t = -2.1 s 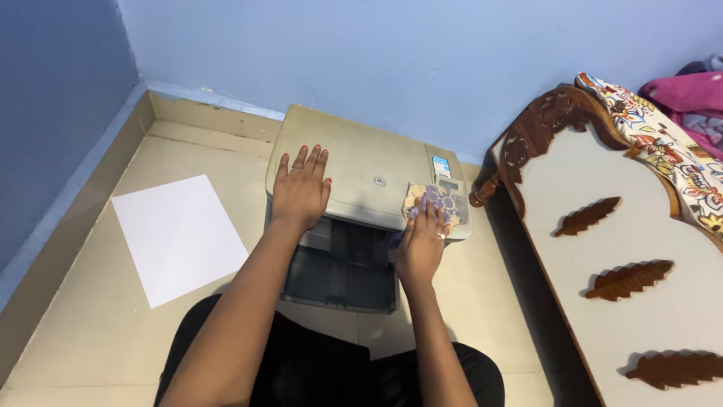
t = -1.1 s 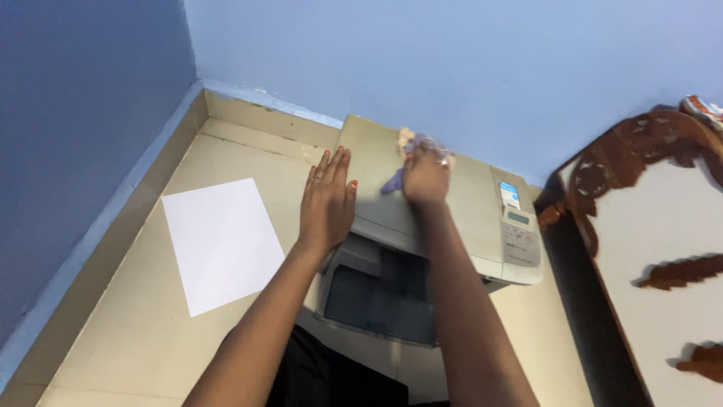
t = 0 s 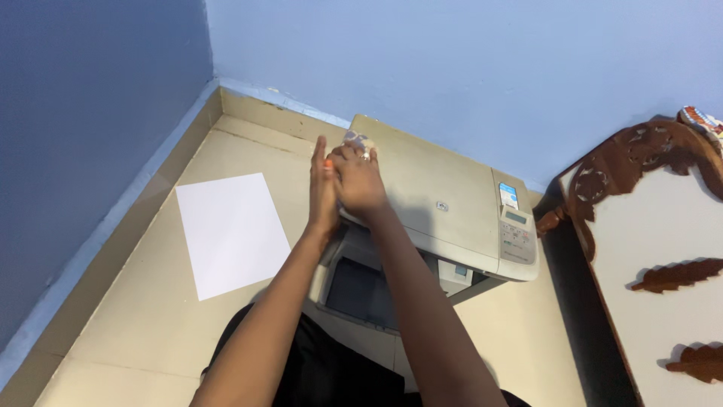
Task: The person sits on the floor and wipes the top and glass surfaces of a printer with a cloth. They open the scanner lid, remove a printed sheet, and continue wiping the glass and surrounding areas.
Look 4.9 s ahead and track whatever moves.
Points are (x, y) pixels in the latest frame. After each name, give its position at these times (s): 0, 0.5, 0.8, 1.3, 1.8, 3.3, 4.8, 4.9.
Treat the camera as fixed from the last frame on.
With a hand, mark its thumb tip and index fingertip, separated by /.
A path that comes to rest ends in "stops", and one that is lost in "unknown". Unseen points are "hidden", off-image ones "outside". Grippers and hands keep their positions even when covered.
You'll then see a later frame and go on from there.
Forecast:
purple and cream floral cloth: (357, 149) (351, 183) (408, 211) (483, 266) (494, 283) (561, 204) (538, 127) (537, 128)
grey scanner lid: (418, 191) (418, 191) (418, 191) (418, 191) (423, 201) (467, 158) (462, 110) (462, 109)
left hand: (327, 165)/(322, 136) (313, 164)/(333, 158) (335, 194)/(323, 169) (361, 236)/(356, 187) (361, 232)/(361, 193) (415, 126)/(399, 92) (387, 55)/(390, 52) (388, 54)/(392, 53)
right hand: (327, 174)/(329, 159) (341, 220)/(331, 194) (401, 247)/(390, 215) (485, 294)/(482, 272) (490, 301)/(490, 282) (569, 201)/(576, 185) (556, 105)/(557, 111) (554, 107)/(553, 114)

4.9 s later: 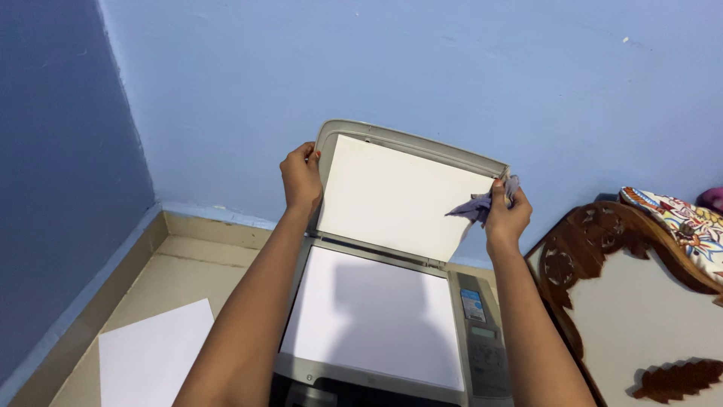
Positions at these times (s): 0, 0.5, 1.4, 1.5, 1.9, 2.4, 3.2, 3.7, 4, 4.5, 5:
purple and cream floral cloth: (486, 201) (484, 208) (455, 280) (451, 290) (447, 340) (451, 355) (456, 366) (422, 376) (447, 340) (487, 368) outside
grey scanner lid: (402, 194) (403, 194) (407, 219) stops
printed paper sheets: (374, 318) (374, 318) (374, 318) (374, 318) (374, 318) (374, 318) (384, 311) (391, 311) (392, 302) (397, 304) (265, 406)
left hand: (314, 153)/(320, 150) (315, 155)/(315, 138) (326, 263)/(320, 239) (324, 279)/(317, 251) (325, 334)/(296, 302) (334, 321)/(292, 288) (343, 310)/(294, 287) (336, 268)/(319, 243) (328, 232)/(320, 223) (318, 266)/(329, 260) (210, 362)/(199, 318)
right hand: (496, 180)/(498, 185) (490, 193)/(502, 194) (460, 274)/(465, 262) (456, 285)/(461, 272) (456, 336)/(463, 322) (459, 357)/(464, 341) (460, 364)/(469, 348) (403, 376)/(423, 348) (455, 349)/(449, 320) (476, 331)/(477, 329) (375, 397)/(373, 382)

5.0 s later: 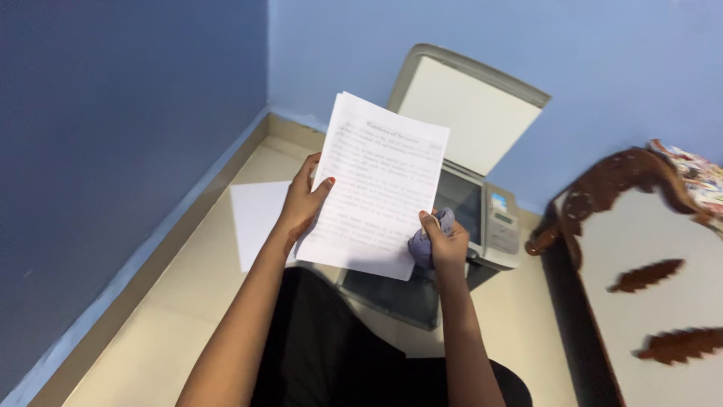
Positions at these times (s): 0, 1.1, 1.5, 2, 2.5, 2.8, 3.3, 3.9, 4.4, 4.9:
purple and cream floral cloth: (429, 237) (233, 315) (241, 310) (279, 291) (414, 254) (454, 244) (427, 235) (368, 195) (366, 177) (368, 160)
printed paper sheets: (375, 188) (179, 313) (189, 318) (158, 342) (171, 327) stops
left hand: (335, 178)/(330, 155) (150, 304)/(140, 283) (135, 315)/(132, 293) (202, 282)/(201, 266) (343, 242)/(349, 221) (353, 215)/(346, 187) (351, 200)/(346, 173) (351, 194)/(343, 172) (348, 184)/(348, 165) (350, 174)/(353, 155)
right hand: (425, 214)/(422, 212) (216, 313)/(227, 289) (229, 297)/(229, 292) (274, 269)/(268, 270) (433, 245)/(419, 239) (466, 242)/(473, 234) (421, 241)/(431, 226) (355, 204)/(352, 191) (360, 181)/(359, 167) (365, 162)/(367, 151)

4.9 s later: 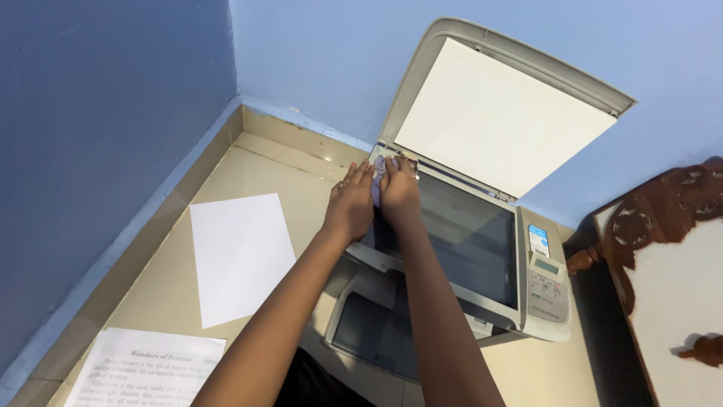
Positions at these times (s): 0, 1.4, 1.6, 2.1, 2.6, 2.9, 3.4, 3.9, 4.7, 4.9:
purple and cream floral cloth: (389, 170) (426, 267) (460, 287) (491, 302) (405, 255) (415, 259) (499, 305) (492, 293) (495, 227) (498, 216)
left hand: (365, 192)/(370, 165) (352, 215)/(352, 186) (350, 221)/(347, 192) (348, 226)/(342, 192) (351, 227)/(341, 192) (347, 224)/(337, 191) (343, 228)/(335, 193) (354, 214)/(345, 178) (359, 206)/(358, 173) (359, 204)/(358, 173)
right hand: (385, 173)/(387, 158) (407, 277)/(408, 255) (447, 290)/(450, 272) (476, 307)/(482, 285) (386, 268)/(386, 241) (398, 274)/(398, 248) (482, 321)/(491, 293) (497, 294)/(495, 281) (479, 232)/(497, 218) (484, 220)/(499, 207)

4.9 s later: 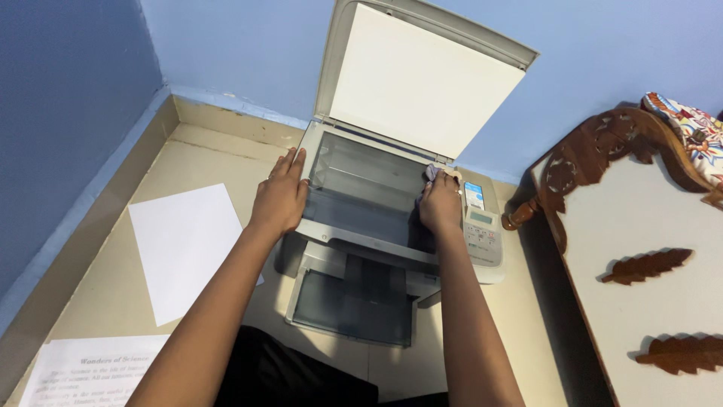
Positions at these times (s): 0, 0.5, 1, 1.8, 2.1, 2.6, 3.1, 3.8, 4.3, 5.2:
purple and cream floral cloth: (442, 175) (429, 171) (352, 147) (353, 171) (415, 195) (415, 215) (342, 196) (305, 176) (319, 128) (302, 183)
left hand: (303, 182)/(298, 151) (302, 178)/(298, 151) (302, 179)/(298, 151) (298, 181)/(293, 150) (298, 182)/(292, 152) (300, 184)/(291, 156) (295, 177)/(290, 154) (282, 176)/(282, 158) (286, 175)/(295, 160) (278, 177)/(274, 155)
right hand: (428, 181)/(442, 167) (420, 179)/(431, 158) (342, 165)/(350, 136) (352, 197)/(346, 164) (416, 215)/(410, 188) (395, 229)/(410, 207) (326, 222)/(330, 194) (306, 198)/(284, 175) (326, 145)/(308, 126) (302, 210)/(283, 181)

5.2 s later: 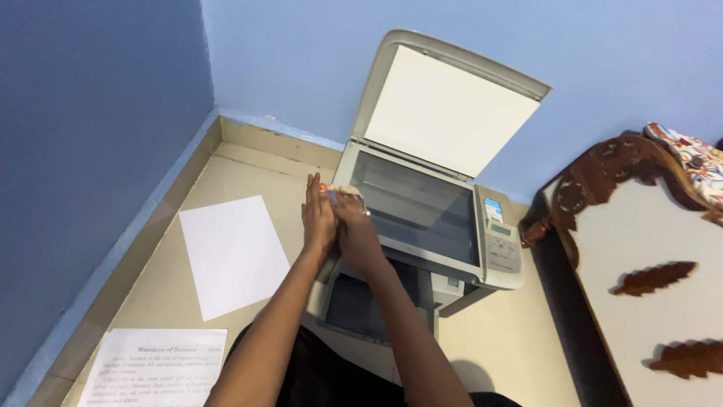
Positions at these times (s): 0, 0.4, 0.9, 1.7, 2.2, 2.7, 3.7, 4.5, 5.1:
purple and cream floral cloth: (345, 196) (355, 220) (419, 253) (389, 238) (384, 242) (471, 267) (461, 194) (395, 165) (377, 165)
left hand: (322, 190)/(317, 172) (330, 206)/(327, 185) (331, 218)/(324, 189) (330, 216)/(324, 187) (331, 217)/(324, 188) (362, 230)/(355, 203) (361, 192)/(341, 165) (352, 194)/(338, 165) (347, 192)/(334, 165)
right hand: (343, 220)/(328, 193) (352, 247)/(333, 225) (423, 280)/(405, 251) (380, 268)/(373, 234) (384, 266)/(368, 240) (458, 269)/(454, 270) (446, 198)/(458, 186) (381, 176)/(388, 161) (360, 172)/(364, 162)

